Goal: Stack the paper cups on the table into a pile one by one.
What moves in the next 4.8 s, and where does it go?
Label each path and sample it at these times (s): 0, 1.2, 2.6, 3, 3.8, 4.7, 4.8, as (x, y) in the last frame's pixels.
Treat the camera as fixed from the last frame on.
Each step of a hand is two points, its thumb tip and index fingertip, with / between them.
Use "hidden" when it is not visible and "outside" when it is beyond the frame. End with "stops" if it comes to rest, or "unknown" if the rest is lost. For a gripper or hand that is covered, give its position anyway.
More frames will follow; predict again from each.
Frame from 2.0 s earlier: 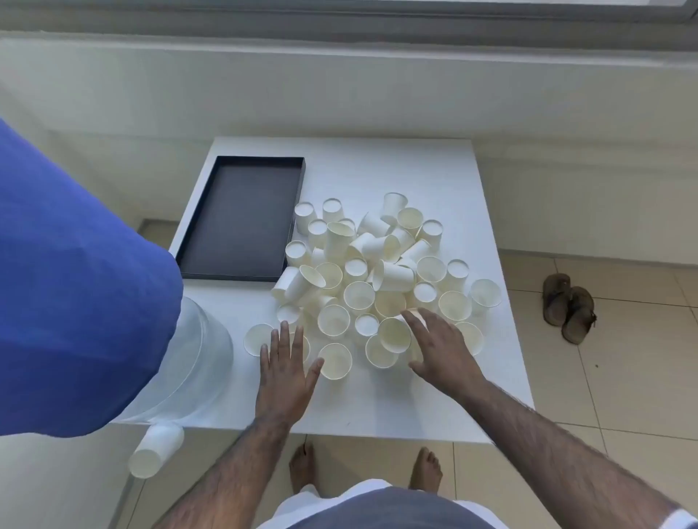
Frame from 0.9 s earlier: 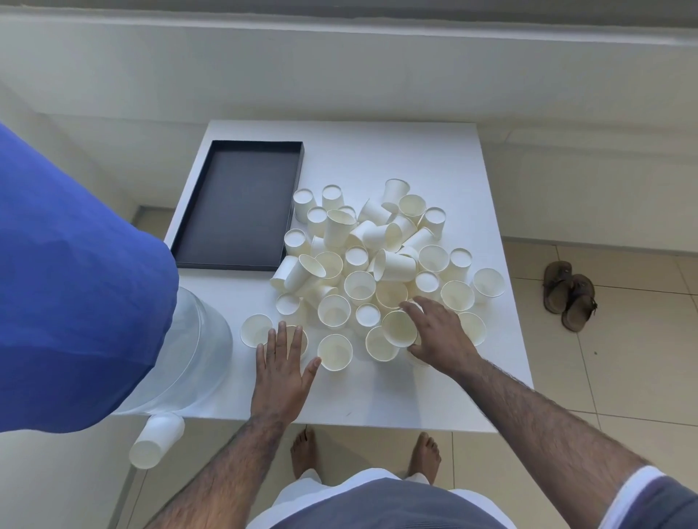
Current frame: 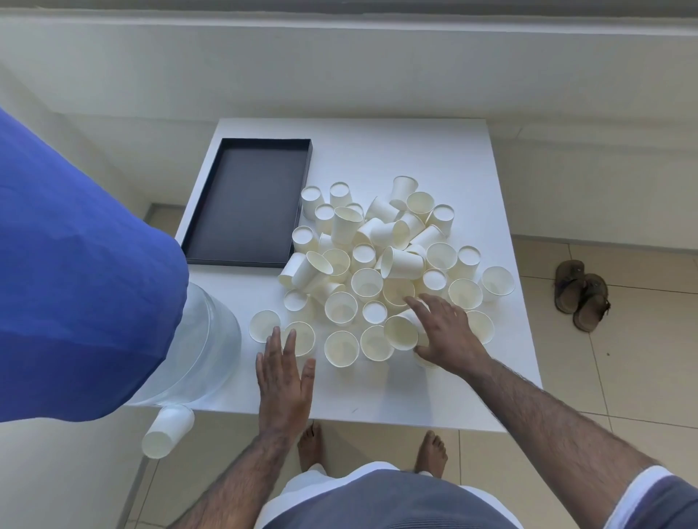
white paper cup (first of the nested stack): (406, 330) (364, 356) (365, 357) (393, 358) (402, 348) (379, 346) (384, 351)
white paper cup: (376, 344) (356, 375) (346, 368) hidden hidden hidden hidden
white paper cup: (341, 349) (341, 349) (341, 349) (341, 349) (352, 360) hidden hidden
left hand: (308, 358)/(292, 332) (378, 380)/(351, 320) (366, 384)/(352, 337) (357, 395)/(326, 354) (372, 377)/(350, 349) (325, 374)/(275, 357) (326, 362)/(283, 351)
right hand: (419, 348)/(409, 299) (358, 379)/(358, 329) (351, 368)/(355, 325) (382, 368)/(395, 328) (391, 361)/(401, 314) (372, 361)/(377, 314) (377, 366)/(381, 320)

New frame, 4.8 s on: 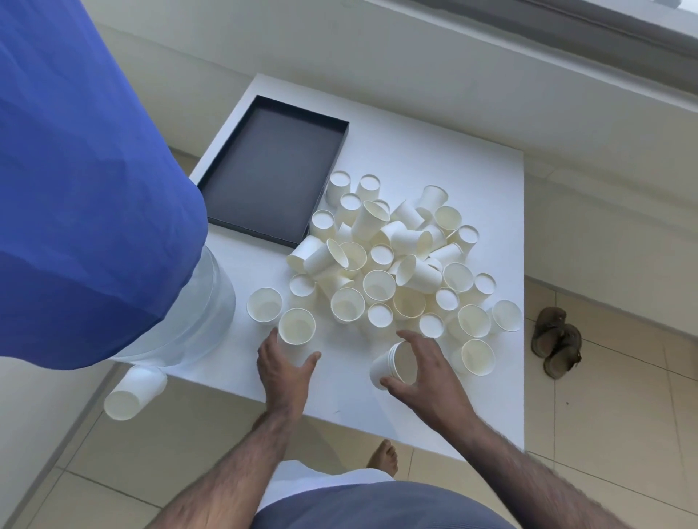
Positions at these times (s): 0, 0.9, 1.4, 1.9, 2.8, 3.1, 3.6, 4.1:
white paper cup (first of the nested stack): (396, 365) (362, 343) (375, 350) (388, 353) (365, 340) (386, 364) (368, 345) (355, 355)
white paper cup: (297, 328) (334, 351) hidden hidden hidden hidden hidden hidden
left hand: (321, 358)/(277, 336) (350, 373)/(337, 336) (298, 332)/(242, 287) (291, 319)/(258, 295) (377, 376)/(370, 317) (403, 405)/(386, 318) (395, 376)/(366, 299) (379, 377)/(354, 311)
right hand: (384, 378)/(396, 331) (343, 361)/(361, 309) (361, 363)/(378, 314) (373, 365)/(391, 311) (340, 358)/(360, 298) (399, 349)/(395, 310) (419, 396)/(452, 360) (407, 389)/(429, 357)

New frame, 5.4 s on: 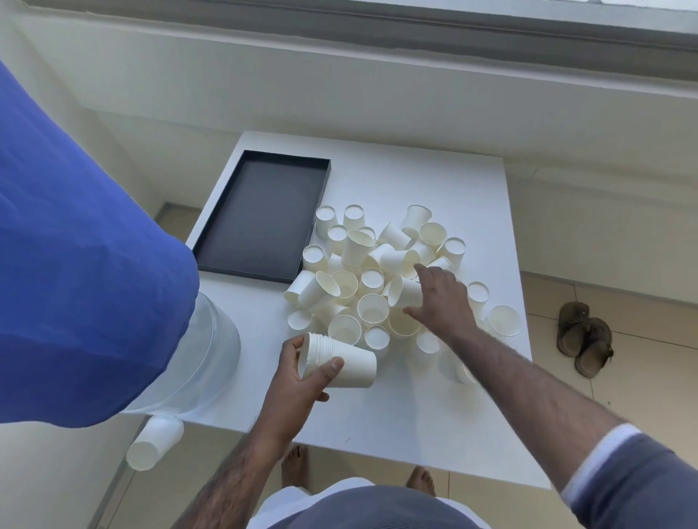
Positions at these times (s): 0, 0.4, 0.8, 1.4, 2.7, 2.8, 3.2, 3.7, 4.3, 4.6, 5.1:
white paper cup (first of the nested stack): (333, 361) (329, 355) (328, 364) (331, 345) (436, 335) (436, 330) (413, 297) (393, 321) (417, 318) (418, 322) (404, 311)
white paper cup: (406, 292) (403, 295) (402, 300) (375, 346) hidden hidden hidden hidden hidden hidden hidden
white paper cup: (320, 289) (320, 289) (320, 289) (320, 289) (324, 287) (325, 287) (356, 319) (368, 349) hidden hidden hidden
white paper cup: (301, 322) (301, 322) (301, 322) (301, 322) (301, 322) (301, 322) (301, 322) (301, 322) (299, 320) (298, 320) (332, 335)
left hand: (336, 364)/(316, 336) (330, 356)/(309, 331) (330, 365)/(310, 340) (336, 344)/(318, 324) (335, 307)/(312, 266) (335, 307)/(314, 265) (371, 342)/(357, 307) (396, 369)/(378, 308) (314, 329)/(292, 310) (298, 323)/(283, 311) (311, 332)/(328, 327)
right hand: (404, 311)/(420, 270) (413, 317)/(415, 284) (406, 318)/(414, 290) (377, 373)/(373, 332) (422, 365)/(447, 305) (419, 362)/(447, 302) (385, 322)/(431, 269) (370, 341)/(406, 290) (393, 333)/(434, 282) (395, 334)/(434, 286) (388, 318)/(426, 280)

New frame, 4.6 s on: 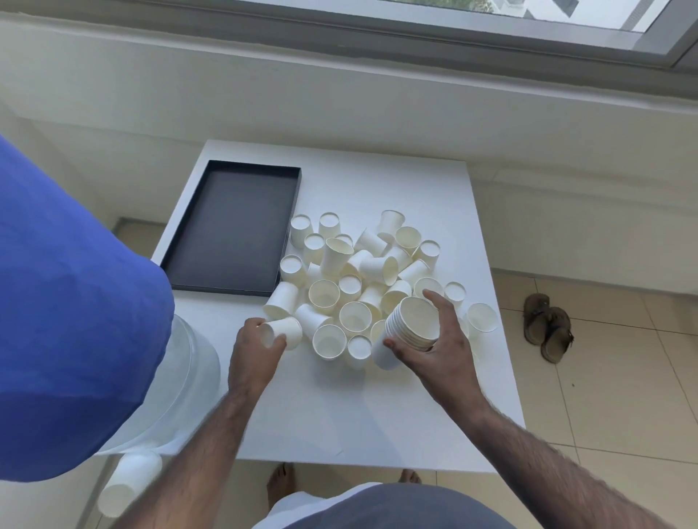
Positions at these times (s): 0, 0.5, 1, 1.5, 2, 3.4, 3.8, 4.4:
white paper cup (first of the nested stack): (409, 327) (396, 317) (406, 337) (440, 345) (410, 317) (386, 342) (394, 327) (397, 294)
white paper cup: (281, 334) (321, 350) hidden hidden hidden hidden hidden hidden
white paper cup: (471, 368) (471, 368) hidden hidden hidden (460, 366) (474, 369) (425, 344)
left hand: (282, 337)/(264, 326) (298, 346)/(315, 340) (325, 353)/(317, 338) (352, 358)/(324, 331) (361, 367)/(337, 333) (417, 367)/(371, 296) (423, 345)/(371, 282) (428, 312)/(363, 248)
right hand: (387, 342)/(421, 290) (380, 326)/(414, 285) (385, 352)/(421, 302) (421, 362)/(456, 313) (390, 334)/(429, 284) (442, 382)/(471, 348) (458, 381)/(482, 351) (412, 363)/(423, 319)

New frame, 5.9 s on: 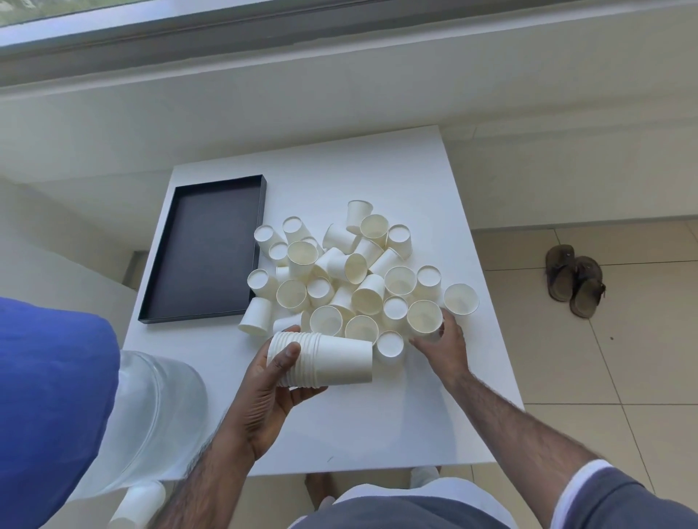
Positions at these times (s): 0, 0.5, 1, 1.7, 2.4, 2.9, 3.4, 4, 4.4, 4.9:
white paper cup (first of the nested stack): (316, 360) (308, 371) (312, 351) (308, 355) (329, 347) (350, 352) (324, 359) (331, 358) (348, 350) (305, 293)
white paper cup: (424, 319) (419, 322) (398, 356) hidden hidden hidden hidden hidden hidden hidden
white paper cup: (460, 300) (460, 300) (460, 300) (459, 300) (476, 304) (404, 350) hidden hidden hidden hidden
white paper cup: (256, 316) (256, 316) (256, 316) (256, 316) (256, 316) (256, 316) (256, 316) (257, 308) (258, 321) (298, 347)
left hand: (299, 350)/(302, 331) (288, 361)/(294, 345) (293, 341)/(295, 322) (289, 353)/(293, 330) (312, 340)/(313, 323) (347, 344)/(333, 320) (339, 357)/(325, 324) (260, 316)/(245, 306) (265, 333)/(249, 321) (285, 332)/(304, 332)
right hand: (408, 340)/(431, 313) (405, 335)/(426, 321) (396, 382)/(404, 342) (454, 308)/(467, 304) (458, 309)/(485, 297) (400, 380)/(395, 328) (340, 395)/(327, 322) (330, 404)/(332, 324) (338, 394)/(351, 310) (286, 330)/(323, 253)

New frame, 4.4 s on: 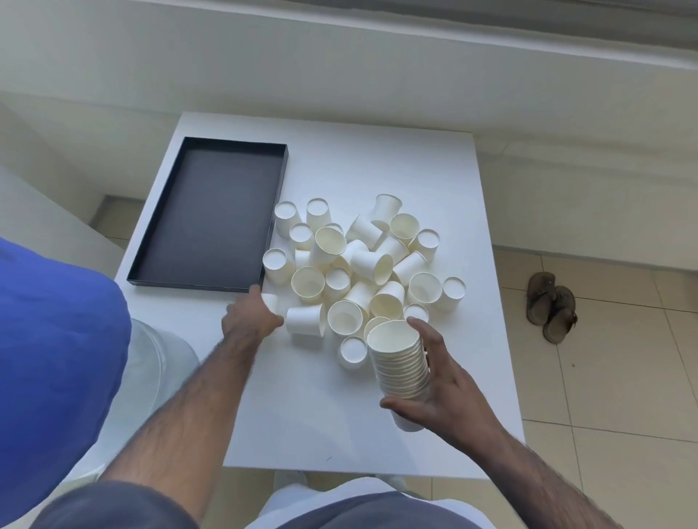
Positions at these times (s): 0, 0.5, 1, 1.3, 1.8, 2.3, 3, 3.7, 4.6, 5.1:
white paper cup (first of the nested stack): (399, 363) (373, 297) (383, 310) (417, 330) (425, 332) (405, 309) (459, 345) (460, 328) (465, 353) (476, 345)
white paper cup: (265, 304) (321, 345) (347, 345) hidden hidden hidden hidden hidden hidden hidden
white paper cup: (305, 321) (305, 321) (305, 321) (305, 321) (311, 337) (353, 351) hidden hidden hidden hidden
white paper cup: (352, 351) (352, 351) (352, 351) (352, 351) (352, 351) (354, 352) (356, 352) (359, 364) hidden hidden
left hand: (276, 320)/(258, 303) (321, 330)/(332, 330) (317, 316)/(355, 335) (293, 345)/(284, 309) (307, 357)/(296, 332) (366, 375)/(349, 333) (373, 368)/(344, 337) (350, 386)/(333, 361) (342, 351)/(321, 328) (357, 336)/(330, 318)
right hand: (382, 408)/(407, 320) (344, 334)/(402, 258) (366, 336)/(412, 283) (401, 341)/(449, 293) (415, 337)/(457, 296) (385, 321)/(427, 281) (451, 346)/(495, 318) (453, 326)/(494, 305) (465, 356)/(491, 333) (470, 344)/(499, 321)

